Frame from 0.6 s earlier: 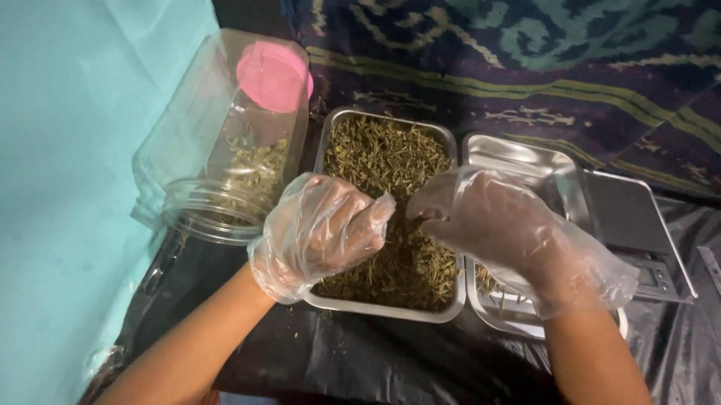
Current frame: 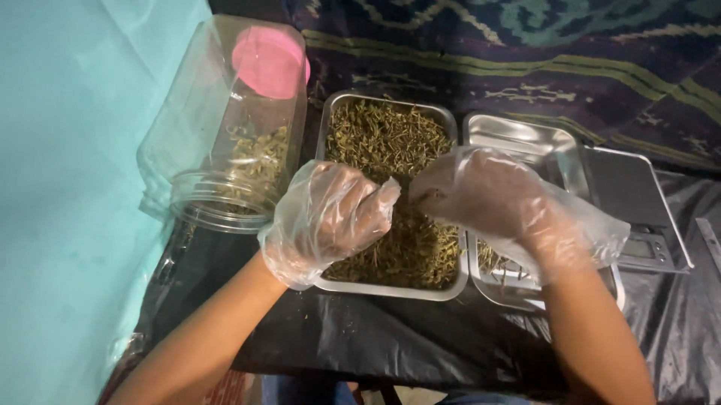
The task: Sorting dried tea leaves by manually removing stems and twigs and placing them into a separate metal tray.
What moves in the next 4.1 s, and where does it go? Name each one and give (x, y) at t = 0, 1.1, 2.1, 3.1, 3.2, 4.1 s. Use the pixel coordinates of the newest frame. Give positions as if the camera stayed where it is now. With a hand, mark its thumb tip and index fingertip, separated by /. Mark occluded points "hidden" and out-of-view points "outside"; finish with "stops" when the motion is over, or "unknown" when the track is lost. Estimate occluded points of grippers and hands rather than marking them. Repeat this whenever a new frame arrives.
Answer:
left hand: (384, 193)/(395, 187) (283, 250)/(283, 255) (412, 251)/(412, 230) (342, 211)/(353, 189) (400, 216)/(388, 176) (416, 217)/(400, 201)
right hand: (422, 200)/(418, 197) (478, 224)/(488, 238) (483, 233)/(496, 228) (451, 214)/(448, 201) (435, 205)/(432, 177) (437, 204)/(432, 196)

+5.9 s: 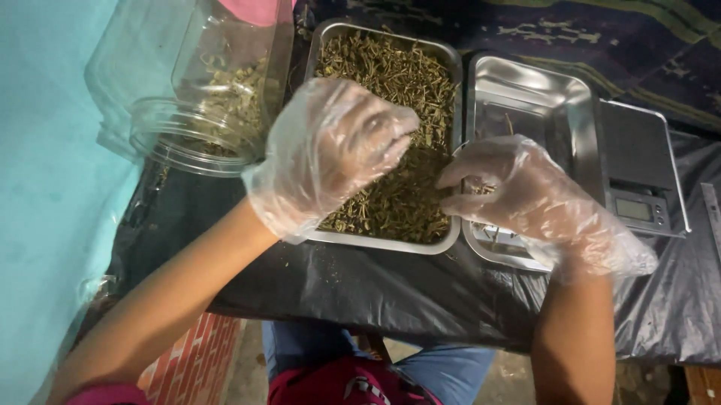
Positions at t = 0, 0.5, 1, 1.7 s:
dried tea leaf piece: hidden hidden (421, 188) (240, 180)
left hand: (386, 116)/(392, 105) (396, 158)/(357, 179) (416, 199)/(415, 167) (241, 190)/(236, 186)
right hand: (445, 203)/(440, 191) (440, 203)/(443, 196) (437, 186)/(437, 191) (443, 166)/(441, 167)

